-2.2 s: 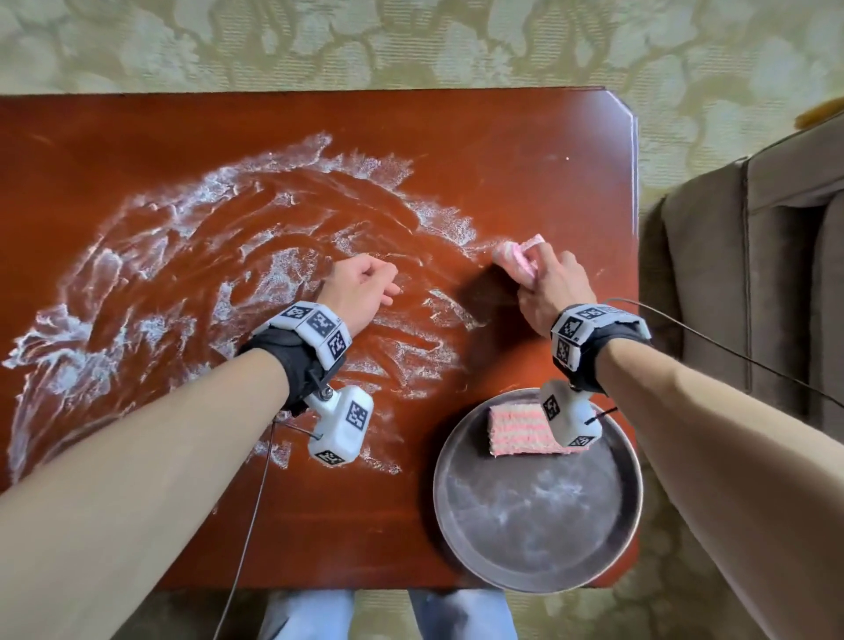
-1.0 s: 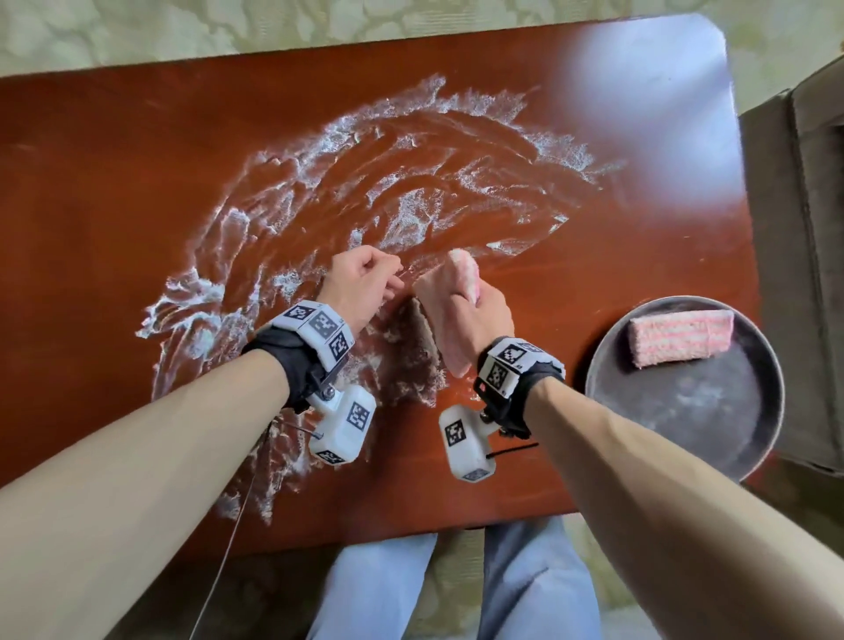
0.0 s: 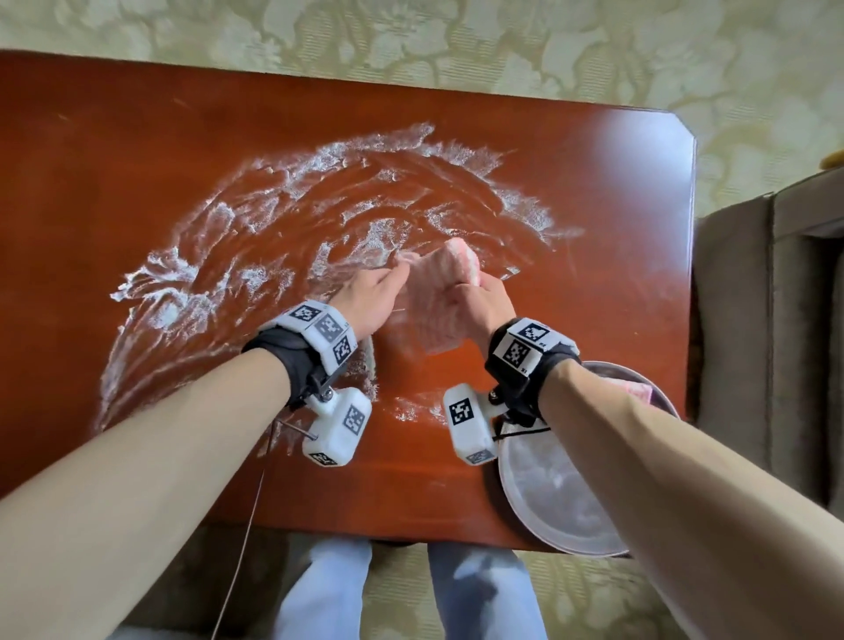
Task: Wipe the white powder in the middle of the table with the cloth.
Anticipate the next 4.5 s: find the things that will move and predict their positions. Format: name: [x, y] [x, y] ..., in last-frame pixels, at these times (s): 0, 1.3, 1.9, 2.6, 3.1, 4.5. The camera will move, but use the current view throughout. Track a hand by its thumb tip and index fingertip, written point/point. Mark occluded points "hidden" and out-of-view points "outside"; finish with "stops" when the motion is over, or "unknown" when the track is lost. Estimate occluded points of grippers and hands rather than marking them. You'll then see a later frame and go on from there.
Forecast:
pink cloth: [439, 290] [493, 234] [324, 265] [393, 255] [513, 179] [292, 243]
left hand: [410, 259]/[415, 297] [411, 191]/[421, 217] [298, 234]/[310, 259] [343, 198]/[353, 238] [402, 158]/[412, 193] [247, 213]/[267, 237]
right hand: [452, 299]/[438, 291] [494, 257]/[503, 258] [315, 279]/[314, 268] [414, 252]/[405, 248] [517, 176]/[507, 176] [302, 263]/[293, 238]

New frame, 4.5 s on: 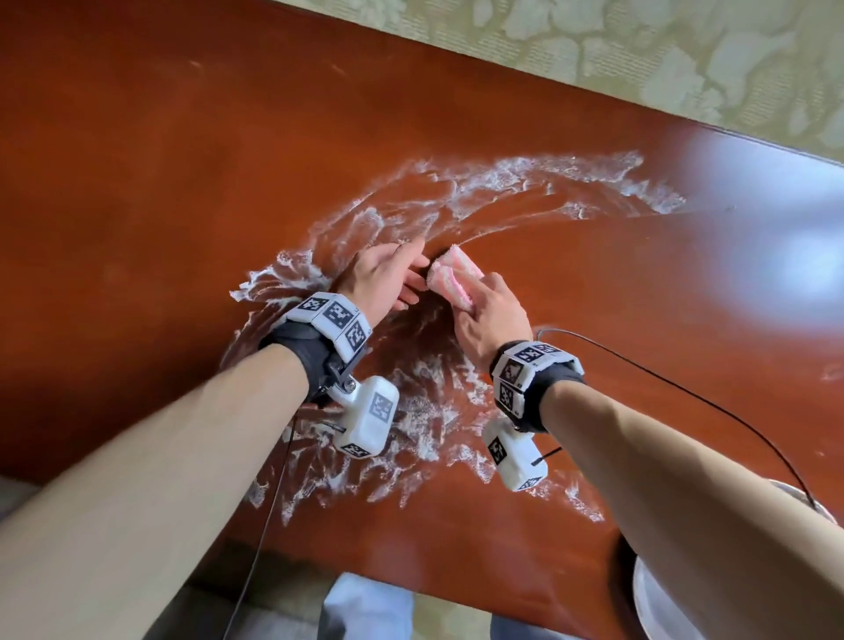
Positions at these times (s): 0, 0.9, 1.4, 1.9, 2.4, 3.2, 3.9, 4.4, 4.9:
pink cloth: [452, 276] [505, 337] [666, 278] [766, 174] [570, 179] [319, 329] [379, 339] [461, 346] [581, 312]
left hand: [418, 238]/[426, 264] [473, 271]/[474, 336] [564, 212]/[559, 254] [594, 148]/[584, 191] [470, 176]/[478, 213] [260, 262]/[294, 287] [324, 294]/[330, 320] [425, 298]/[427, 337] [544, 267]/[543, 336]
right hand: [462, 304]/[452, 268] [512, 333]/[509, 341] [672, 280]/[664, 283] [759, 208]/[771, 168] [559, 215]/[552, 181] [337, 350]/[307, 318] [399, 332]/[388, 345] [477, 341]/[469, 349] [589, 313]/[591, 317]

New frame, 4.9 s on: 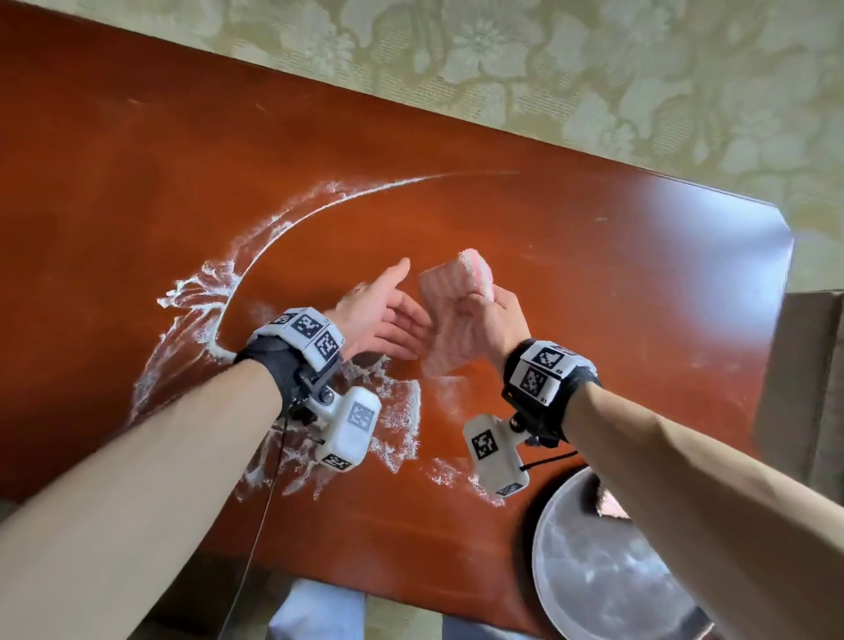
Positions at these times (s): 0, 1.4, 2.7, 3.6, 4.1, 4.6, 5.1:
pink cloth: [454, 303] [362, 159] [212, 375] [386, 334] [512, 255] [334, 343] [263, 401]
left hand: [415, 264]/[426, 327] [249, 200]/[277, 222] [128, 332]/[146, 374] [335, 325]/[350, 313] [349, 293]/[361, 291] [237, 358]/[252, 349] [199, 383]/[238, 412]
right hand: [464, 305]/[459, 306] [366, 182]/[375, 171] [222, 367]/[213, 379] [405, 335]/[396, 340] [524, 278]/[517, 249] [334, 370]/[346, 342] [273, 393]/[260, 407]

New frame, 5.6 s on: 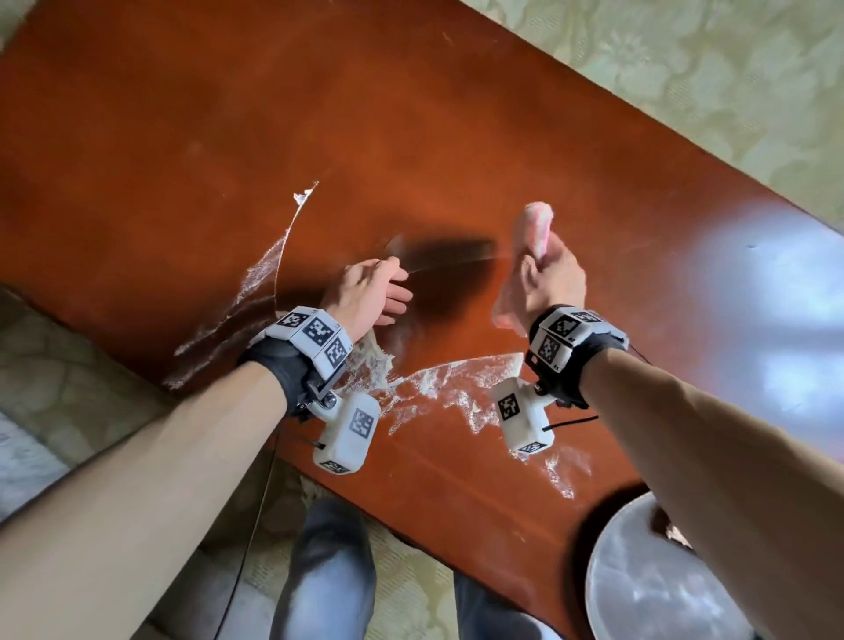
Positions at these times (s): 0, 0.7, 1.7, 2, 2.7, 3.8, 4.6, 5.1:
pink cloth: [525, 259] [493, 220] [433, 247] [616, 191] [559, 287] [578, 351] [461, 403] [518, 405]
left hand: [390, 258]/[404, 275] [369, 242]/[385, 257] [322, 247]/[343, 260] [460, 229]/[467, 247] [483, 254]/[488, 274] [456, 323]/[460, 344] [423, 350]/[427, 370] [418, 356]/[420, 376]
right hand: [529, 256]/[519, 243] [484, 245]/[494, 234] [440, 240]/[437, 259] [628, 216]/[609, 182] [558, 315]/[539, 269] [585, 397]/[590, 335] [441, 433]/[455, 381] [507, 451]/[536, 392]

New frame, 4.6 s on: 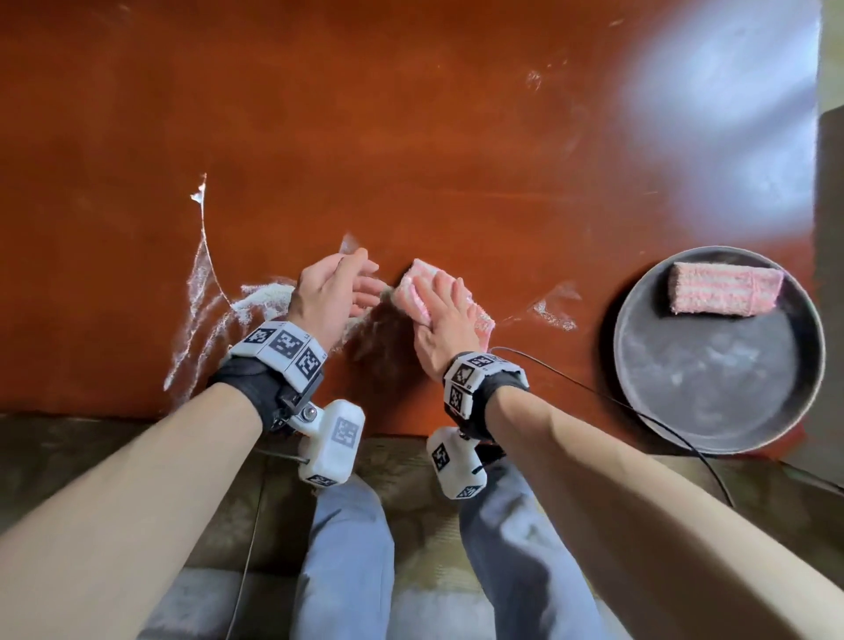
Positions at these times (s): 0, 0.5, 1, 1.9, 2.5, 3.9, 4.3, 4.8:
pink cloth: [430, 294] [470, 257] [560, 275] [319, 309] [409, 273] [269, 257] [231, 254] [164, 250]
left hand: [357, 249]/[375, 271] [354, 255]/[370, 277] [439, 239]/[447, 262] [255, 281]/[274, 302] [253, 264]/[274, 287] [224, 236]/[251, 291] [168, 221]/[227, 273] [119, 241]/[138, 259]
right hand: [425, 328]/[416, 279] [479, 300]/[482, 240] [561, 319]/[567, 273] [321, 342]/[336, 291] [403, 309]/[415, 267] [276, 258]/[259, 256] [240, 260]/[221, 272] [183, 251]/[158, 255]

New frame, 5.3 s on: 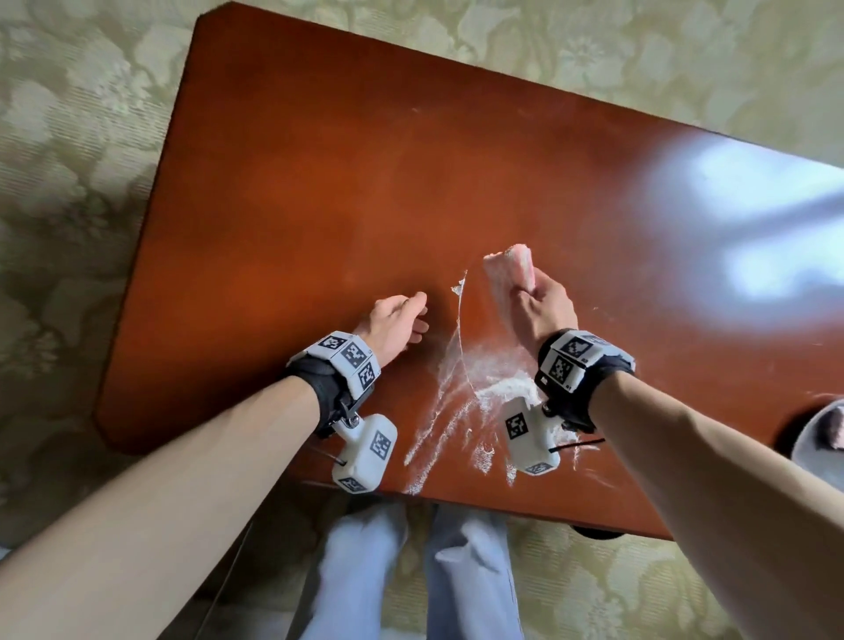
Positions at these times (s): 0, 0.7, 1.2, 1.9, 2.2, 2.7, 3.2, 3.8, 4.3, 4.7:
pink cloth: [510, 280] [492, 186] [460, 346] [520, 366] [514, 310] [526, 418] [581, 348] [578, 400] [643, 315] [566, 331]
left hand: [424, 291]/[432, 315] [408, 221]/[417, 243] [401, 290]/[410, 306] [431, 414]/[436, 422] [446, 389]/[453, 398] [470, 402]/[472, 409] [493, 412]/[494, 418] [503, 418]/[503, 422] [522, 386]/[521, 394] [511, 370]/[513, 378]
right hand: [519, 296]/[501, 291] [504, 212]/[494, 183] [472, 370]/[428, 341] [536, 364]/[517, 360] [541, 325]/[513, 294] [544, 433]/[500, 416] [604, 368]/[583, 331] [585, 402]/[571, 377] [649, 344]/[642, 315] [568, 356]/[567, 321]

